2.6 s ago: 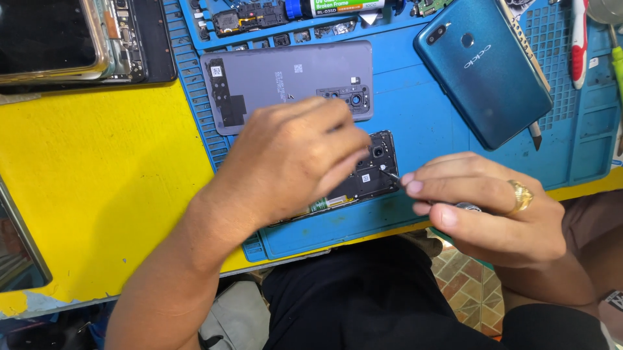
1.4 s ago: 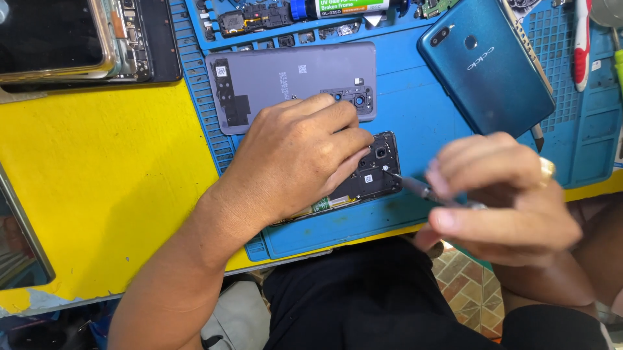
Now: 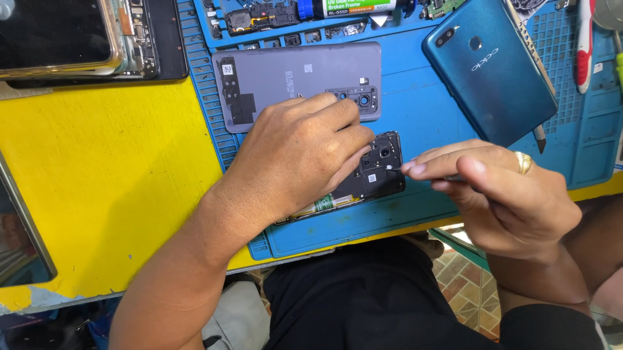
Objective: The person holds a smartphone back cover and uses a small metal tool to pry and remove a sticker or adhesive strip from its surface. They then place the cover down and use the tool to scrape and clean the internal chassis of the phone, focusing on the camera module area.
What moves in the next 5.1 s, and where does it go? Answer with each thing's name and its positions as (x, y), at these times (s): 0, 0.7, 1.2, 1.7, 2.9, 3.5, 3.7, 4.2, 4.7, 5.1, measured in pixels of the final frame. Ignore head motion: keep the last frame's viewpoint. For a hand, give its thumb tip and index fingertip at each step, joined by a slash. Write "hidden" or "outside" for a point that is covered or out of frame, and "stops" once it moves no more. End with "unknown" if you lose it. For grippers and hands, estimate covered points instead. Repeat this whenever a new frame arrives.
black smartphone with exposed internals: (347, 181) (346, 180) (345, 181) (344, 180) (349, 181) (345, 178) (343, 178) (339, 179) (338, 182) (331, 183)
small metal precision screwdriver: (443, 178) (433, 187) (423, 180) (424, 176) hidden (434, 168) (433, 179) (412, 188) (394, 198) (399, 210)
left hand: (366, 142)/(348, 148) (365, 144)/(349, 148) (364, 143)/(349, 147) (362, 136)/(343, 143) (358, 156)/(356, 150) (354, 151)/(339, 148) (352, 149)/(337, 150) (351, 149)/(337, 149) (352, 149)/(335, 152) (348, 135)/(336, 132)
right hand: (451, 178)/(465, 162) (418, 204)/(425, 191) (416, 211)/(432, 188) (417, 202)/(436, 180) (486, 193)/(449, 173) (417, 207)/(446, 166) (431, 172)/(452, 165) (415, 186)/(430, 170) (389, 233)/(383, 218) (400, 236)/(386, 227)

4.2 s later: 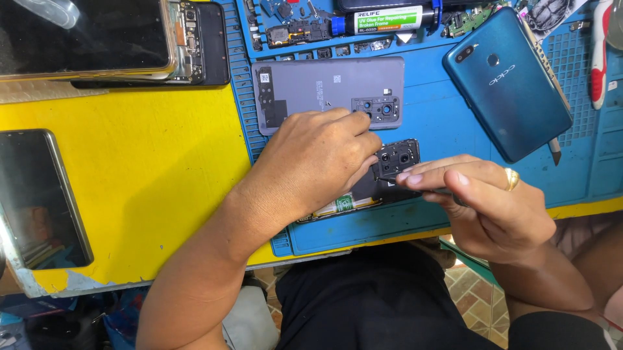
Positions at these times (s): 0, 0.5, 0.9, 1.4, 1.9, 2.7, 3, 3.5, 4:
black smartphone with exposed internals: (361, 184) (360, 186) (355, 186) (355, 186) (357, 184) (364, 179) (370, 173) stops
small metal precision screwdriver: (434, 192) (418, 200) (423, 211) (419, 208) (419, 200) (440, 164) (461, 147) (503, 156) (460, 147)
left hand: (374, 156)/(361, 156) (375, 156)/(359, 157) (373, 142)/(362, 138) (366, 143)/(355, 141) (361, 142)/(352, 142) (368, 157)/(349, 157) (365, 192)/(354, 165) (354, 183)/(356, 183) (359, 180)/(370, 171)
right hand: (436, 191)/(453, 174) (412, 233)/(409, 217) (423, 235)/(410, 226) (426, 229)/(414, 217) (419, 221)/(419, 212) (452, 164)/(466, 138) (464, 149)/(500, 117) (513, 160)/(567, 116) (427, 199)/(422, 146)

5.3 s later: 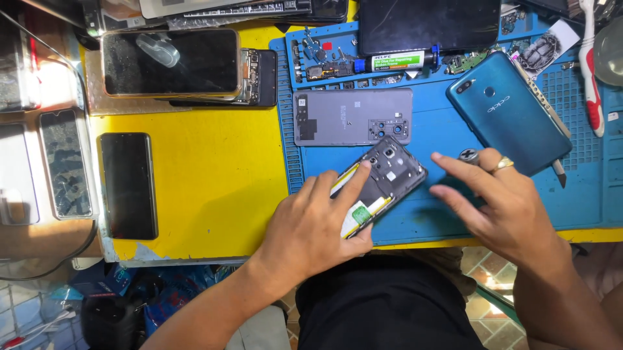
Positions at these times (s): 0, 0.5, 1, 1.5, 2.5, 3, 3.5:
black smartphone with exposed internals: (371, 190) (355, 165) (345, 163) (364, 199) (339, 210) (326, 215) (329, 230)
small metal precision screwdriver: (468, 158) (419, 147) (409, 145) (446, 171) (443, 156) (370, 150) (388, 126)
left hand: (368, 228)/(367, 166) (345, 178)/(366, 165) (319, 166)/(370, 164) (367, 231)/(352, 184) (336, 239)/(342, 185) (334, 250)/(317, 181) (345, 263)/(312, 198)
right hand: (436, 192)/(439, 155) (402, 177)/(391, 142) (387, 173)/(374, 139) (422, 204)/(422, 183) (421, 180)/(420, 164) (368, 168)/(376, 163) (384, 151)/(386, 143)

